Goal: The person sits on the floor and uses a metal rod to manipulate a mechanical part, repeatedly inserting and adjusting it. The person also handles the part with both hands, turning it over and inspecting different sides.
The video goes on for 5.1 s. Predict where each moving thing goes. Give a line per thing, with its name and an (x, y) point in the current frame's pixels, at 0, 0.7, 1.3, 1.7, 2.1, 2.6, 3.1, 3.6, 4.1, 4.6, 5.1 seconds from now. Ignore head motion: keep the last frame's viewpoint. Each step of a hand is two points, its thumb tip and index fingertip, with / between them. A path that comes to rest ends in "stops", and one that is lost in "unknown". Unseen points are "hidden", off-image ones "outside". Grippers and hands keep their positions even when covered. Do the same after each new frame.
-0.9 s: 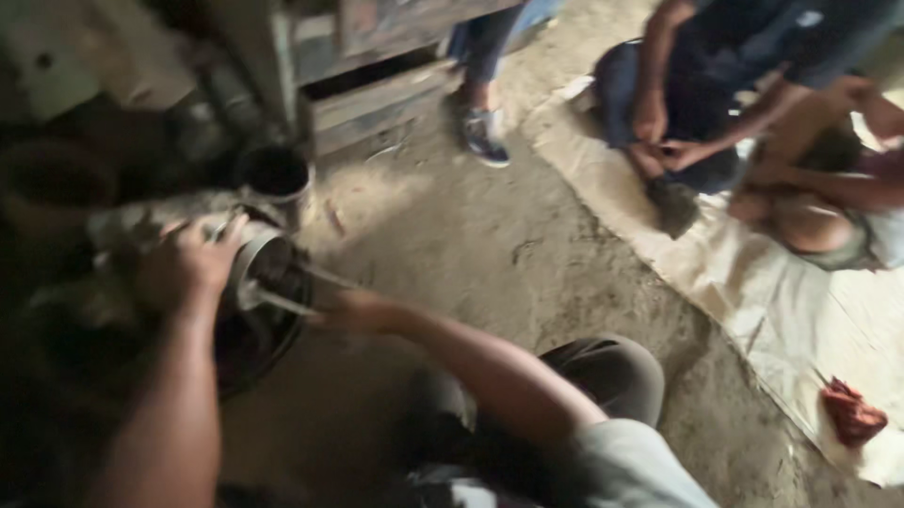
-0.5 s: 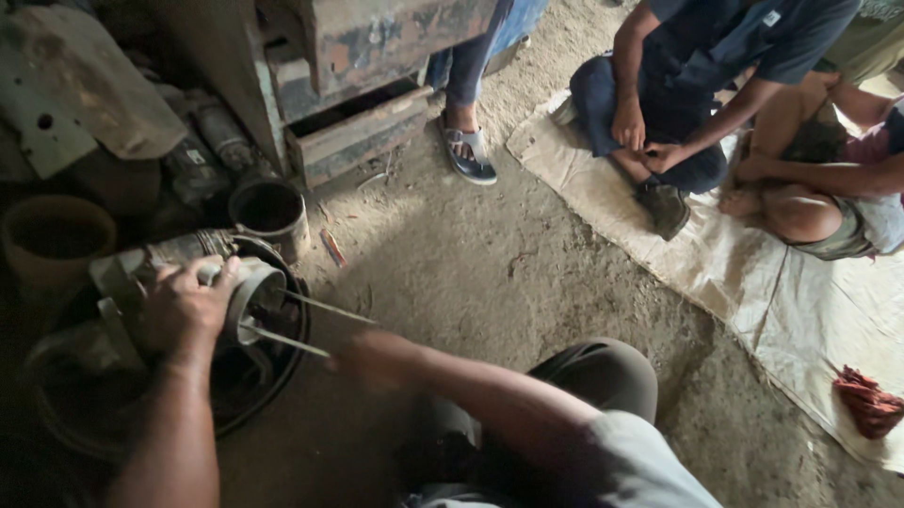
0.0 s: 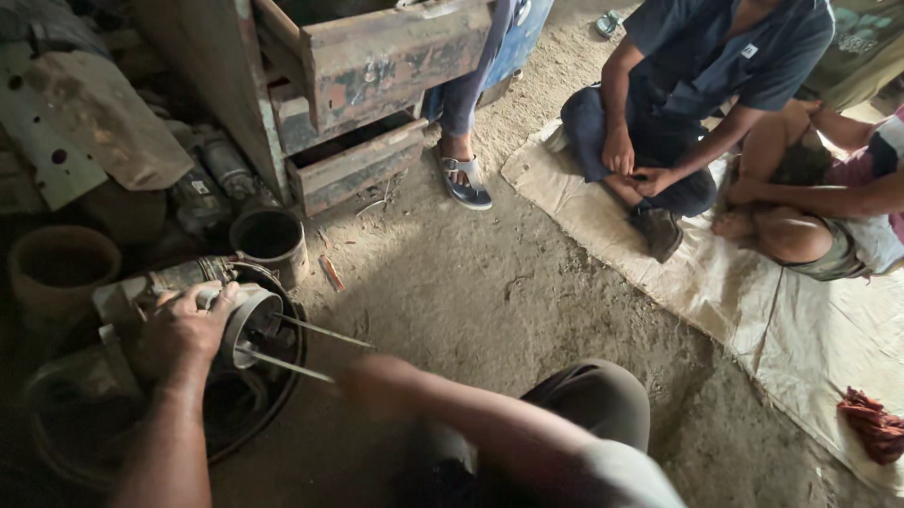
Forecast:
metal motor housing with two long rods: (250, 325) (240, 319) (240, 319) (240, 319) (240, 319) (240, 319) (240, 319) (240, 319) (246, 316) (230, 324) (293, 331)
small dark piece of sandpaper: hidden (417, 351) (422, 333) (450, 268) (347, 288) (310, 331) (348, 312) (381, 312) hidden hidden hidden
left hand: (241, 281)/(212, 284) (271, 268)/(218, 232) (460, 369)/(450, 295) (317, 285)/(301, 262) (346, 294)/(359, 291) (280, 334)/(289, 333) (245, 380)/(251, 364) (159, 303)/(161, 310) (228, 296)/(228, 282) (182, 298)/(171, 290) (227, 318)/(216, 337)
right hand: (343, 396)/(346, 392) (414, 338)/(402, 349) (402, 316)/(376, 320) (460, 257)/(437, 248) (351, 293)/(333, 275) (323, 309)/(304, 312) (341, 323)/(333, 307) (364, 318)/(377, 302) (372, 333)/(352, 338) (344, 325)/(317, 317) (404, 256)/(365, 250)

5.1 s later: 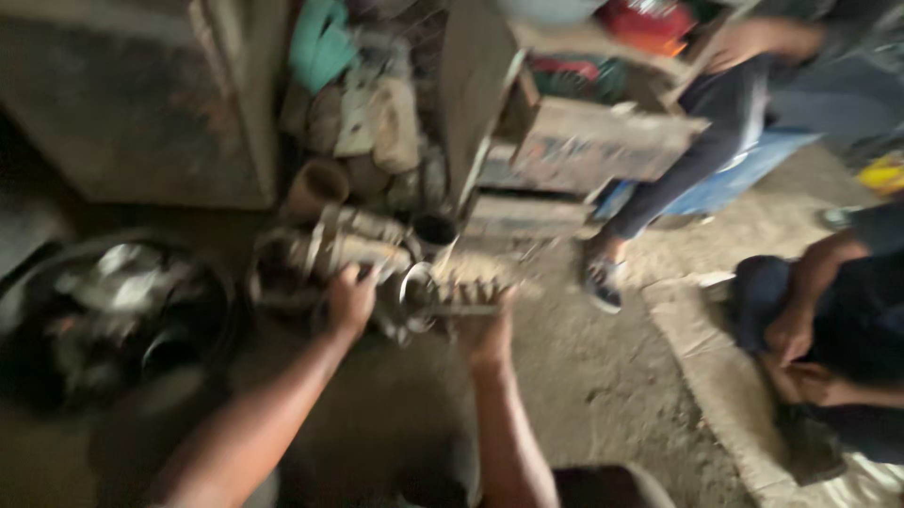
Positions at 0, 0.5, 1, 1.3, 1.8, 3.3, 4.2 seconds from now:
metal motor housing with two long rods: (412, 294) (412, 315) (399, 321) (401, 319) (406, 310) (402, 313) (387, 313)
small dark piece of sandpaper: hidden (499, 303) (502, 310) (506, 306) (500, 320) (437, 293) (415, 321)
left hand: (380, 262)/(365, 271) (356, 307)/(354, 299) (341, 287)/(332, 287) (333, 289)/(326, 289) (356, 285)/(356, 272) (383, 332)/(378, 329) (370, 338)/(363, 333)
right hand: (519, 289)/(491, 273) (506, 295)/(519, 281) (478, 311)/(522, 291) (483, 315)/(524, 296) (471, 312)/(518, 303) (445, 315)/(455, 280) (408, 331)/(425, 297)

